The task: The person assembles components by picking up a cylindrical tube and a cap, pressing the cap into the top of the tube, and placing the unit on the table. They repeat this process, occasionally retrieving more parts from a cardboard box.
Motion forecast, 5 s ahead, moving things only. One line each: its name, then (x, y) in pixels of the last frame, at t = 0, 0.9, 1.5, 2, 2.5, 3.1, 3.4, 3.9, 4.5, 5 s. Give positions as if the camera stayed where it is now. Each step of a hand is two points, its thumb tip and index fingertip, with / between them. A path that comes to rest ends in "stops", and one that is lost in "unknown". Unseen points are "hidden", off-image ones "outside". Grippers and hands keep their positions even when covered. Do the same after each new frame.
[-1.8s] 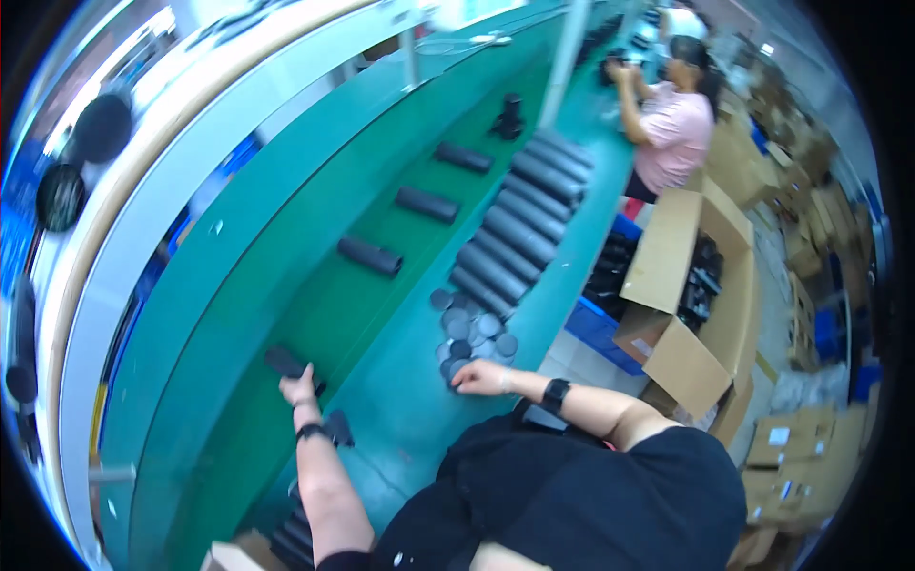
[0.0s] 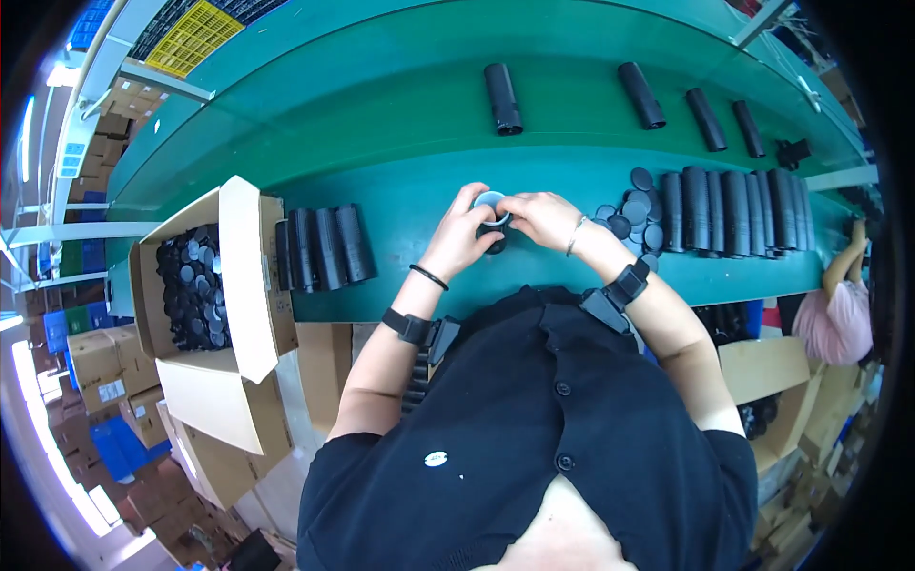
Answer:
black cylindrical tube: (492, 226) (475, 218) (476, 217) (522, 240) (531, 250) (534, 232) (533, 235) (533, 232) (529, 239) (520, 226)
round black cap: hidden hidden hidden (582, 203) (555, 217) (540, 225) (539, 226) (537, 223) (529, 234) (519, 222)
left hand: (498, 237)/(493, 221) (473, 222)/(455, 177) (489, 212)/(472, 180) (542, 252)/(543, 211) (542, 259)/(551, 218) (547, 252)/(538, 207) (550, 253)/(540, 209) (548, 238)/(539, 209) (540, 243)/(530, 206) (529, 244)/(513, 194)
right hand: (515, 227)/(504, 217) (604, 233)/(604, 212) (600, 221)/(600, 216) (595, 197)/(590, 189) (570, 230)/(545, 197) (552, 244)/(537, 206) (551, 245)/(536, 209) (550, 244)/(535, 209) (535, 233)/(524, 214) (525, 212)/(515, 203)

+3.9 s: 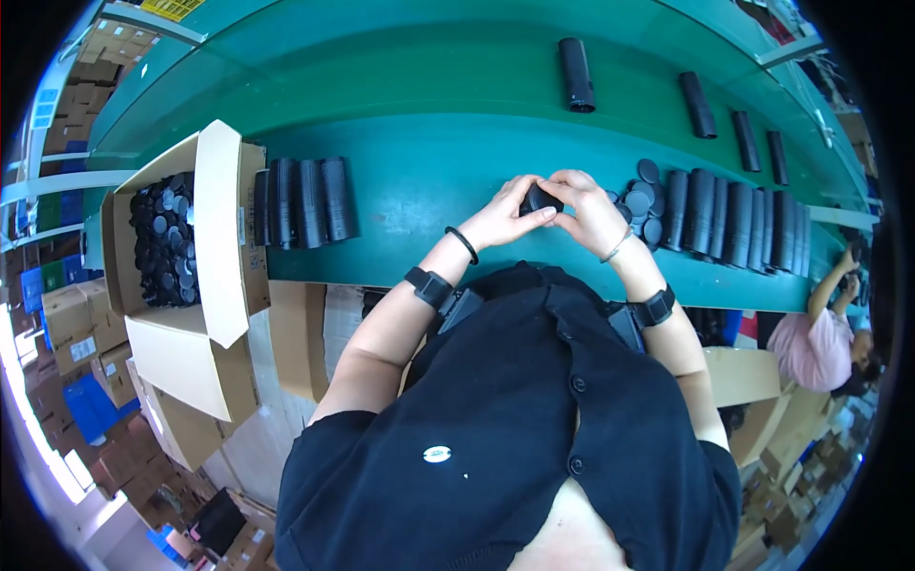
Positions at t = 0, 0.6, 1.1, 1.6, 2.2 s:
black cylindrical tube: (536, 207) (530, 213) (522, 198) (511, 201) (485, 119)
round black cap: (542, 198) (531, 209) (521, 194) (513, 187) (479, 80)
left hand: (552, 215)/(544, 184) (542, 219)/(535, 179) (529, 219)/(518, 163) (517, 196)/(518, 166) (496, 112)/(476, 90)
right hand: (553, 222)/(542, 183) (538, 208)/(528, 187) (530, 185)/(520, 173) (527, 180)/(514, 170) (564, 181)/(551, 175)

